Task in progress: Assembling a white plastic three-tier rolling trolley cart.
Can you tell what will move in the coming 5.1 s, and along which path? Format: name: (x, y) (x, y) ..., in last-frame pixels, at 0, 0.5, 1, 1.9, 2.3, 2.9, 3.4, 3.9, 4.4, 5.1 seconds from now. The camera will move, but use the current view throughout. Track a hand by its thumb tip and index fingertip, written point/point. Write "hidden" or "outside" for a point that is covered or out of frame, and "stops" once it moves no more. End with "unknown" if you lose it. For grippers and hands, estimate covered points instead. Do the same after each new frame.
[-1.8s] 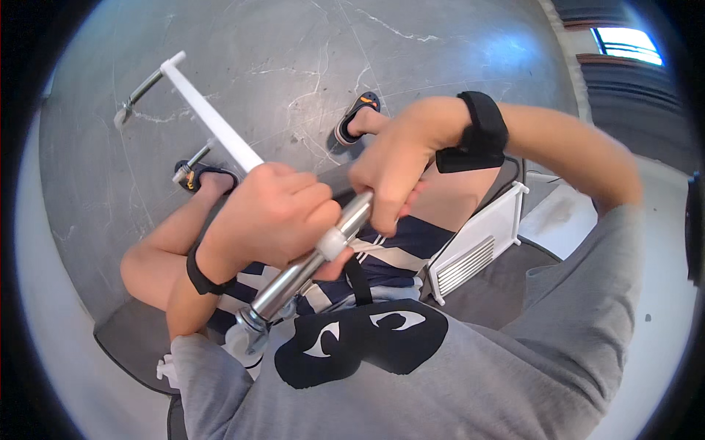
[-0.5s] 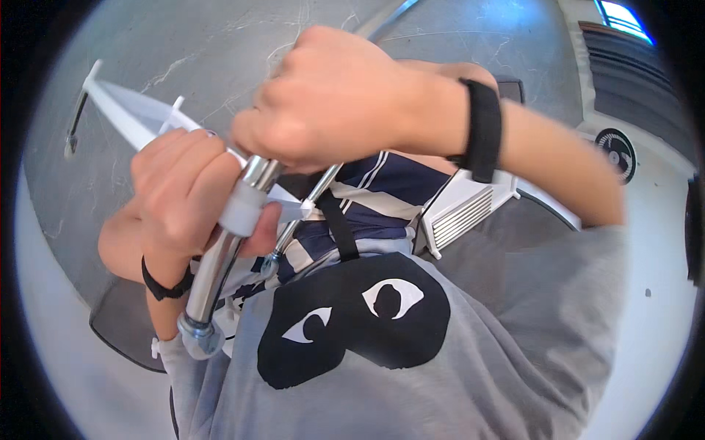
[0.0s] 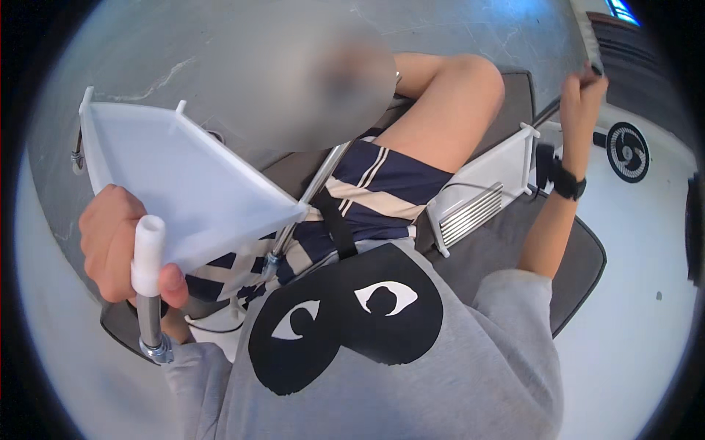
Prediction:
white plastic shelf tray: (176, 181) (237, 160) (210, 169) (184, 57) (162, 53) (181, 105) (211, 113) (174, 109) (198, 97) (238, 87)
long chrome tube: (564, 99) (469, 192) hidden hidden hidden hidden hidden hidden hidden hidden
long chrome tube: (333, 163) (369, 162) (333, 172) (337, 25) (343, 53) (374, 102) (373, 160) (427, 51) (473, 189) (478, 188)
chrome leg with caster wheel: (152, 328) (162, 302) (136, 293) hidden hidden hidden (70, 73) hidden hidden hidden
chrome leg with caster wheel: (78, 152) hidden hidden (155, 103) (153, 105) (148, 110) (154, 105) (147, 115) hidden hidden
chrome leg with caster wheel: (275, 253) (315, 248) (294, 250) (171, 165) (149, 209) (202, 262) (225, 279) (200, 274) (195, 258) (217, 240)
left hand: (179, 269)/(147, 242) (191, 227)/(157, 201) (153, 205)/(136, 191) (127, 83)/(109, 54) (251, 138)/(218, 66) (282, 193)/(237, 174) (269, 204)/(257, 200) (274, 196)/(239, 185) (263, 176)/(201, 172) (281, 164)/(223, 160)
right hand: (565, 75)/(580, 71) (482, 179)/(490, 180) (465, 181)/(480, 168) (281, 69)/(299, 54) (288, 106)/(311, 89) (343, 145)/(350, 130) (335, 200)/(356, 177) (370, 103)/(372, 89) (492, 166)/(503, 159) (476, 181)/(491, 174)

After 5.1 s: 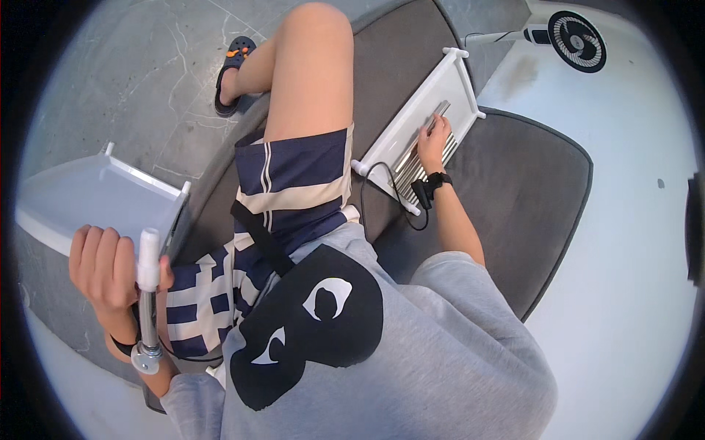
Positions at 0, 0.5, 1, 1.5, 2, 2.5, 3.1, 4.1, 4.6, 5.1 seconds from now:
white plastic shelf tray: (99, 201) (99, 205) (90, 204) (100, 203) (69, 206) (57, 206) (82, 189) (52, 205) (53, 250) (79, 273)
chrome leg with caster wheel: hidden hidden hidden hidden hidden (37, 298) (105, 99) hidden hidden (36, 251)
chrome leg with caster wheel: hidden hidden hidden hidden hidden hidden (107, 285) hidden hidden (143, 311)
chrome leg with caster wheel: (148, 333) (148, 330) (142, 333) (149, 329) (142, 314) (144, 229) (121, 186) (113, 161) (120, 172) (107, 206)
left hand: (162, 243)/(124, 262) (159, 242)/(123, 261) (156, 238)/(119, 258) (161, 238)/(126, 259) (163, 219)/(130, 228) (140, 136)/(105, 155) (90, 201)/(75, 183) (102, 206)/(83, 200) (100, 239)/(79, 243) (108, 252)/(95, 255)
right hand: (420, 130)/(433, 116) (378, 222)/(383, 218) (386, 295)/(384, 289) (410, 154)/(419, 138) (351, 153)/(349, 130) (114, 229)/(124, 236) (108, 200)/(127, 196) (115, 198)/(128, 181) (122, 198)/(124, 186) (125, 246)/(125, 218)

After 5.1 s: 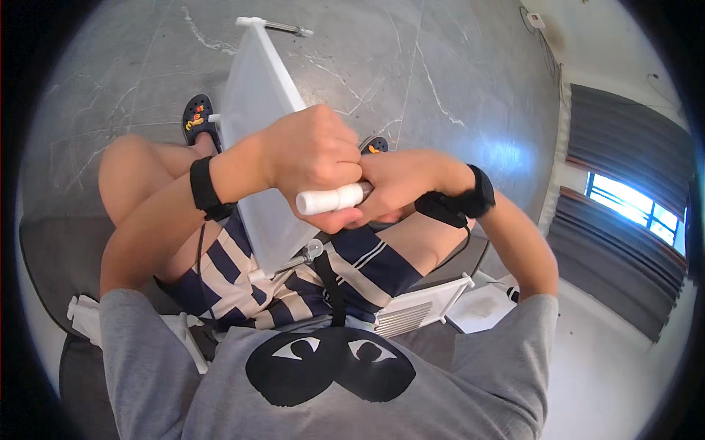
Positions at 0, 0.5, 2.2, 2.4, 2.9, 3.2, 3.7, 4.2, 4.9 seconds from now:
white plastic shelf tray: (264, 126) (271, 106) (275, 164) (302, 161) (307, 137) (364, 191) (367, 153) (417, 157) (383, 167)
chrome leg with caster wheel: (289, 29) (296, 1) (342, 82) (366, 77) (396, 72) (430, 98) hidden hidden hidden
chrome leg with caster wheel: hidden hidden (305, 158) (335, 157) (354, 159) (387, 179) hidden hidden (407, 152)
chrome leg with caster wheel: (300, 257) (313, 222) (297, 245) (333, 237) (337, 258) (337, 275) (373, 259) (389, 242) (408, 263)
chrome leg with caster wheel: (383, 187) (399, 153) (428, 306) hidden hidden hidden hidden hidden hidden
left hand: (346, 199)/(331, 176) (354, 169)/(342, 145) (295, 96)/(295, 86) (336, 85)/(318, 72) outside/(380, 2) (460, 55)/(434, 57) (346, 262)/(393, 215) (380, 239)/(401, 226) (359, 252)/(371, 245)
right hand: (354, 215)/(370, 204) (365, 143)/(380, 149) (434, 311)/(432, 308) (458, 299)/(458, 293) (342, 273)/(345, 254) (332, 299)/(334, 286) (361, 278)/(347, 265) (376, 256)/(384, 243) (381, 294)/(396, 281)

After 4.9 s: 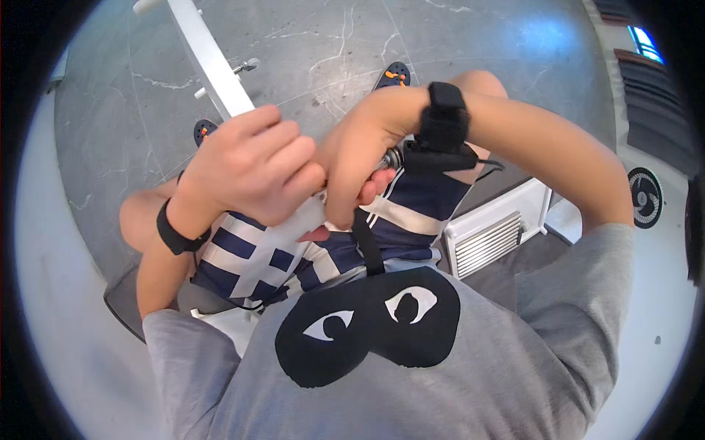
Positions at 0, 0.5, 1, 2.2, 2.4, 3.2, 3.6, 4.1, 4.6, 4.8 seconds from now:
white plastic shelf tray: (231, 99) (169, 108) (243, 120) (234, 103) (215, 103) (259, 78) (249, 75) (209, 105) (181, 114) (205, 115)
chrome leg with caster wheel: hidden (213, 82) (286, 61) (283, 64) (264, 68) hidden hidden hidden hidden hidden
chrome leg with caster wheel: (247, 67) (327, 103) (389, 139) (374, 123) (382, 122) (313, 144) (339, 179) (354, 197) (328, 172) (341, 181)
chrome leg with caster wheel: (369, 174) (351, 107) (568, 164) hidden hidden hidden hidden hidden hidden hidden
left hand: (282, 187)/(274, 175) (259, 180)/(244, 167) (271, 198)/(209, 156) (282, 176)/(207, 137) (231, 107)/(167, 68) (252, 167)/(252, 106) (300, 173)/(304, 128) (284, 208)/(278, 188) (273, 182)/(253, 165) (268, 211)/(261, 183)
right hand: (344, 226)/(361, 203) (318, 143)/(319, 133) (578, 160)/(580, 160) (544, 182)/(547, 178) (336, 168)/(322, 142) (306, 159)/(310, 149) (317, 199)/(315, 186) (348, 234)/(357, 209) (335, 192)/(347, 171) (348, 223)/(355, 205)

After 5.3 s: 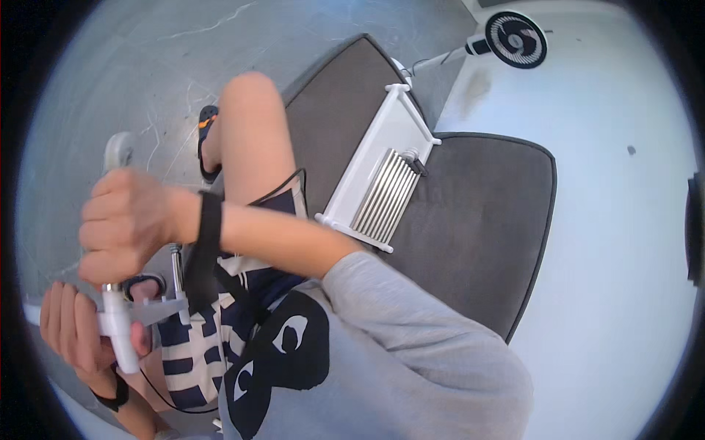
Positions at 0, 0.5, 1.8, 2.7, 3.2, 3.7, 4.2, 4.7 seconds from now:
white plastic shelf tray: (110, 313) (70, 323) (98, 303) (84, 338) (112, 250) (69, 276) (64, 310) (71, 317)
chrome leg with caster wheel: (177, 267) hidden (172, 233) (189, 252) (193, 239) (170, 221) (133, 236) (154, 226)
chrome leg with caster wheel: (116, 209) (158, 300) (424, 135) (372, 167) hidden hidden hidden hidden
left hand: (112, 315)/(83, 299) (162, 345)/(125, 345) (75, 347)/(42, 307) unknown
right hand: (107, 266)/(118, 256) (184, 326)/(188, 303) (434, 131)/(433, 134) (201, 289)/(184, 283) (191, 278)/(196, 261) (168, 262)/(163, 245) (143, 274)/(143, 258) (162, 273)/(154, 260)

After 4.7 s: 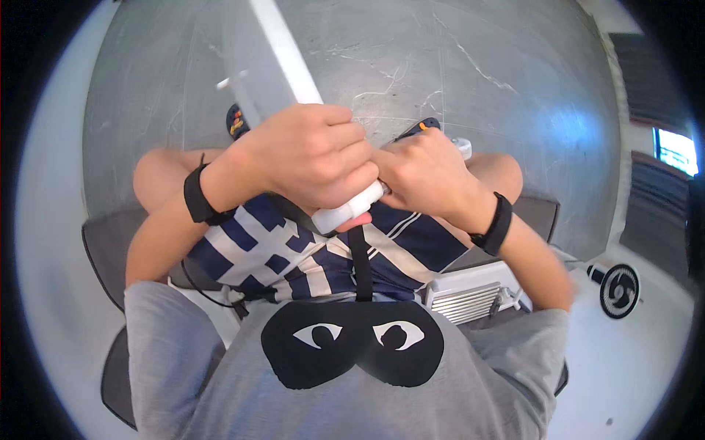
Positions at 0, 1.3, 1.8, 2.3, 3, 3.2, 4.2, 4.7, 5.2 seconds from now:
white plastic shelf tray: (270, 77) (331, 84) (312, 96) (45, 200) (161, 346) (171, 329) hidden hidden hidden
chrome leg with caster wheel: (424, 167) (455, 183) (554, 128) (414, 111) (374, 114) (396, 114) (523, 291) (529, 271) (529, 271)
left hand: (356, 199)/(337, 172) (393, 190)/(386, 162) (389, 57)/(390, 40) unknown
right hand: (374, 189)/(386, 177) (410, 193)/(425, 179) (554, 106)/(556, 112) (428, 94)/(425, 77) (380, 102)/(382, 92) (396, 102)/(401, 89) (529, 306)/(526, 297) (479, 230)/(490, 226) (427, 227)/(425, 234)

